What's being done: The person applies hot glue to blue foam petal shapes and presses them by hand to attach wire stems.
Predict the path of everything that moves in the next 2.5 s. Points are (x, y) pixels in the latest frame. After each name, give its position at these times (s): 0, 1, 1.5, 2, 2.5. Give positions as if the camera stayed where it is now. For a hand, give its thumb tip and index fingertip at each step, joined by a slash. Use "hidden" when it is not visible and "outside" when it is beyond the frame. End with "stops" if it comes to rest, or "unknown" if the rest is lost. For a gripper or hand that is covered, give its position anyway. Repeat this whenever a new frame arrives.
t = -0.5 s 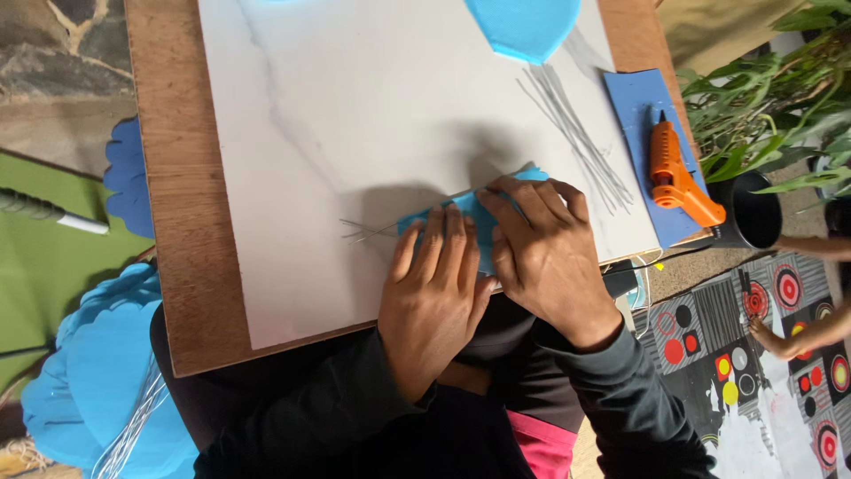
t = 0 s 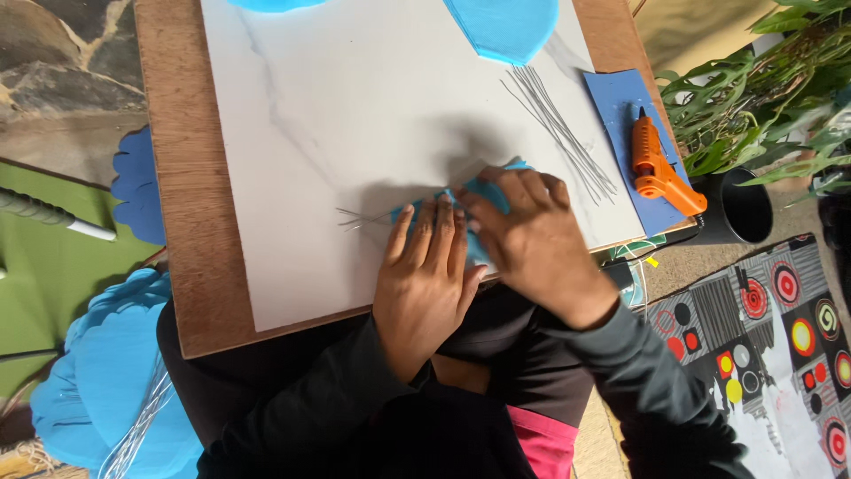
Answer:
blue foam petal with wire stems: (467, 216) (473, 235) (483, 233) (488, 225) (497, 217)
left hand: (487, 262)/(458, 213) (489, 264)/(465, 221) (496, 277)/(465, 218) (498, 263)/(475, 236) (501, 260)/(479, 241)
right hand: (471, 224)/(457, 192) (484, 233)/(466, 200) (508, 221)/(488, 191) (507, 223)/(500, 191) (486, 177)/(495, 178)

